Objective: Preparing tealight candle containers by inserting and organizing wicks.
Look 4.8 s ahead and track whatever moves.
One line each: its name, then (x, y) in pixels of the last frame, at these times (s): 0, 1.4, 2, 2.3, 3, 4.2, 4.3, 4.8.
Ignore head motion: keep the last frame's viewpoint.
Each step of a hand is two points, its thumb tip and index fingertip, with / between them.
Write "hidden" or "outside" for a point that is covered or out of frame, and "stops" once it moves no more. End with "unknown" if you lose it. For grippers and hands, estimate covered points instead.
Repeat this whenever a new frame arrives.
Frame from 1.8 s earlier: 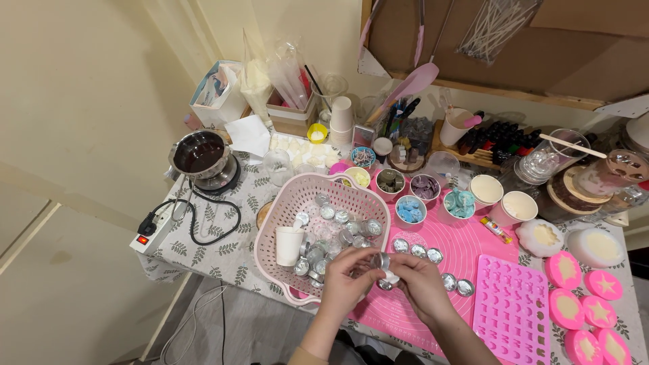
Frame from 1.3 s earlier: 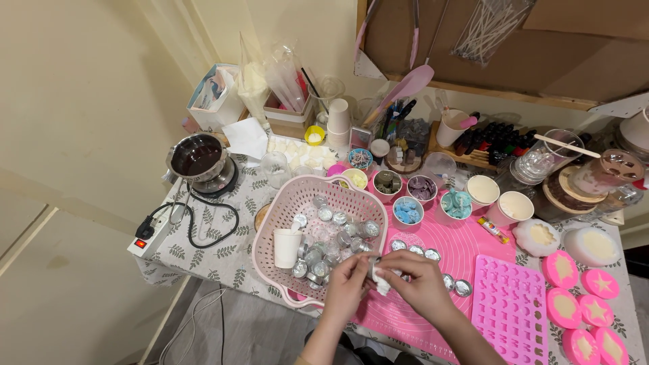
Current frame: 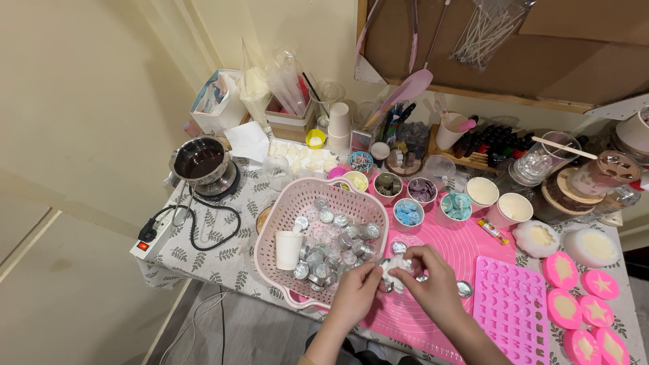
crumpled white tissue: (396, 272) (389, 265) (396, 255) (400, 261) (408, 252) (420, 256) stops
silver tealight cup: (384, 268) hidden (391, 253) hidden hidden hidden hidden (415, 254)
left hand: (381, 269)/(384, 281) (373, 271)/(372, 265) (387, 264)/(384, 259) (383, 266)/(384, 262) (403, 252)/(397, 250) (402, 258)/(402, 251) (409, 259)/(406, 250) (408, 262)/(406, 256)
right hand: (393, 272)/(406, 256) (388, 270)/(387, 259) (397, 260)/(399, 253) (397, 263)/(396, 252) (411, 253)/(411, 251) (415, 256)/(418, 247) (420, 254)/(422, 249) (422, 259)/(423, 254)

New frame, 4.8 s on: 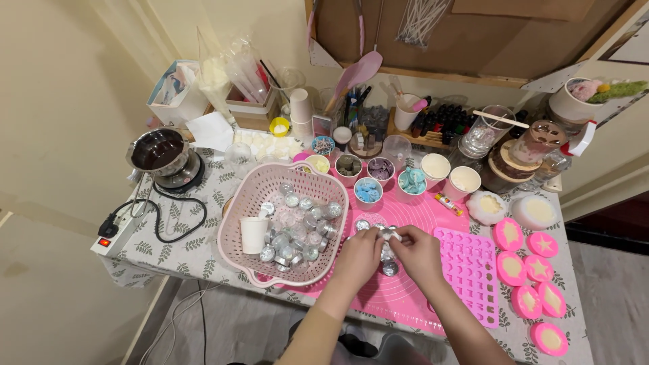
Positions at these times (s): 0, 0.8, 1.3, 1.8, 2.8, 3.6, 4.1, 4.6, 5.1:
crumpled white tissue: (393, 235) (392, 244) (391, 247) (393, 249) (400, 298) (383, 300) (407, 308) (403, 314) (422, 290)
silver tealight cup: (385, 234) hidden hidden hidden (374, 269) (363, 283) (389, 281) (386, 256) (386, 256)
silver tealight cup: (389, 269) (389, 269) (389, 269) (389, 269) (391, 273) (368, 274) stops
left hand: (380, 242)/(378, 237) (375, 249)/(375, 244) (379, 250)/(378, 240) (376, 254)/(380, 242) (361, 279)/(357, 278) (357, 293)/(354, 295) (384, 302)/(382, 299) (385, 302)/(381, 291) (397, 299)/(396, 290)
right hand: (393, 239)/(395, 234) (388, 248)/(390, 238) (387, 249)/(390, 239) (388, 250)/(389, 239) (396, 276)/(404, 282) (381, 282)/(383, 284) (408, 290)/(405, 293) (403, 294)/(401, 291) (421, 270)/(431, 271)

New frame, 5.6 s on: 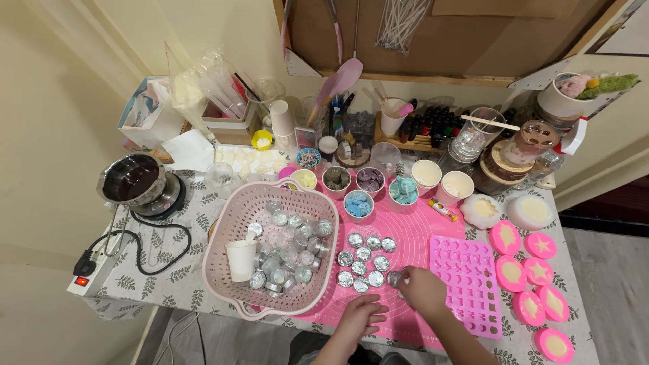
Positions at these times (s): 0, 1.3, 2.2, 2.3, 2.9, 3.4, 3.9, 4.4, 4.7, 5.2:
crumpled white tissue: hidden (401, 283) (395, 282) (395, 280) (409, 324) (401, 311) (388, 283) (389, 279) (362, 252) (336, 261)
left hand: (375, 305)/(379, 298) (384, 316)/(386, 304) (385, 297)/(387, 284) (386, 292)/(388, 282) (361, 307)/(359, 302) (361, 293)/(359, 284) (322, 258)/(322, 247) (322, 252)/(325, 240) (323, 253)/(321, 247) (328, 258)/(331, 252)
right hand: (399, 281)/(405, 279) (396, 267)/(394, 254) (389, 267)/(383, 250) (393, 266)/(387, 249) (402, 304)/(398, 305) (398, 293)/(391, 286) (390, 257)/(377, 273) (397, 255)/(379, 269) (357, 248)/(359, 245) (337, 270)/(333, 252)

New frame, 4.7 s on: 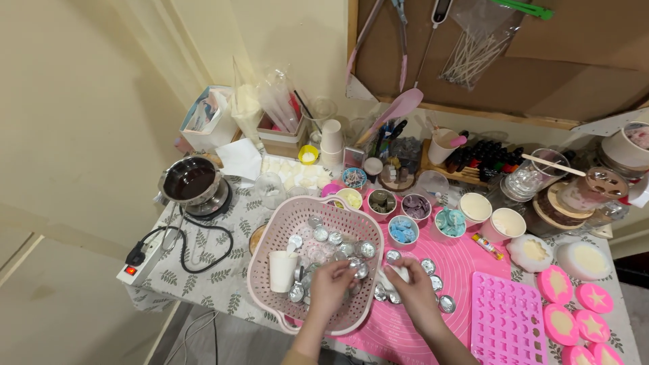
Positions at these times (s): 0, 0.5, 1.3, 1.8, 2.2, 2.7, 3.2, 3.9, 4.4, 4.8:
crumpled white tissue: (394, 276) (372, 282) (376, 285) (375, 280) (380, 275) (391, 268) (392, 251) (395, 232) (404, 225) (399, 232)
silver tealight cup: (358, 269) (362, 275) (366, 270) (367, 273) (373, 267) hidden hidden (382, 228) (390, 227) (388, 228)
left hand: (353, 271)/(351, 265) (360, 277)/(362, 271) (366, 276)/(363, 267) (365, 274)/(365, 269) (369, 270)/(368, 264) (380, 266)/(379, 262) (376, 238)/(378, 238) (380, 223)/(380, 221) (390, 232)/(385, 225) (380, 228)/(379, 226)
right hand: (390, 271)/(391, 267) (373, 290)/(369, 272) (378, 271)/(382, 272) (373, 279)/(372, 269) (380, 266)/(383, 260) (386, 266)/(388, 259) (392, 259)/(389, 238) (400, 236)/(402, 221) (400, 235)/(400, 228) (392, 241)/(400, 218)

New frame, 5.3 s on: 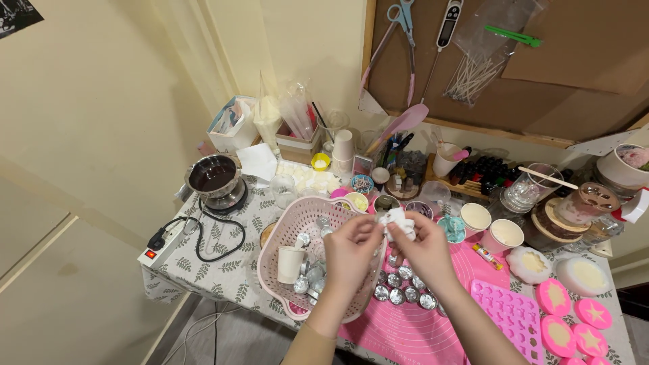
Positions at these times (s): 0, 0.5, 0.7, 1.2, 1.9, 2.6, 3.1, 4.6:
crumpled white tissue: (399, 223) (403, 249) (400, 259) (398, 262) (399, 265) (393, 273) (392, 273) (382, 247)
silver tealight cup: (382, 220) (382, 225) (389, 231) (387, 235) (391, 238) (381, 248) (381, 250) (375, 229)
left hand: (381, 228)/(377, 217) (370, 226)/(372, 219) (378, 230)/(378, 220) (387, 243)/(378, 233) (385, 243)/(382, 233) (378, 257)/(371, 252) (369, 256)/(361, 252) (363, 186)/(356, 189)
right hand: (394, 226)/(388, 225) (413, 222)/(403, 232) (403, 234)/(394, 232) (399, 240)/(393, 238) (401, 243)/(394, 241) (393, 252)/(386, 250) (395, 249)/(388, 250) (386, 227)/(379, 230)

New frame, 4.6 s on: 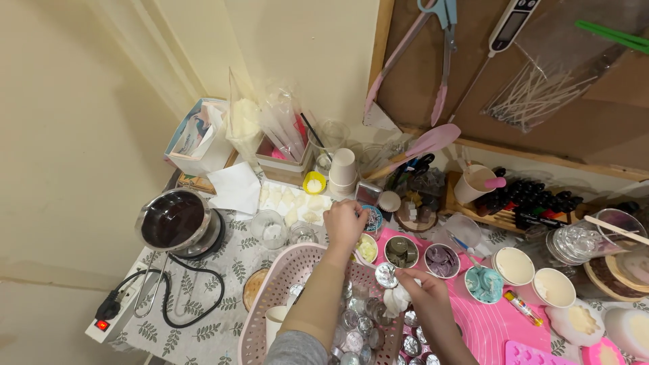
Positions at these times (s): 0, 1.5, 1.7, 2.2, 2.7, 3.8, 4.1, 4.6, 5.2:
crumpled white tissue: (396, 300) (417, 344) (414, 329) (407, 312) outside outside outside (438, 350) outside
silver tealight cup: (386, 275) (396, 332) (396, 336) (394, 313) outside outside outside outside outside
left hand: (368, 211)/(360, 215) (412, 354)/(409, 314) (422, 363)/(412, 327) (410, 340)/(399, 317) outside outside outside/(435, 354) outside/(437, 345) outside
right hand: (401, 274)/(391, 275) (421, 351)/(412, 330) (412, 341)/(408, 310) (410, 322)/(403, 300) outside outside outside (440, 361)/(446, 348) outside

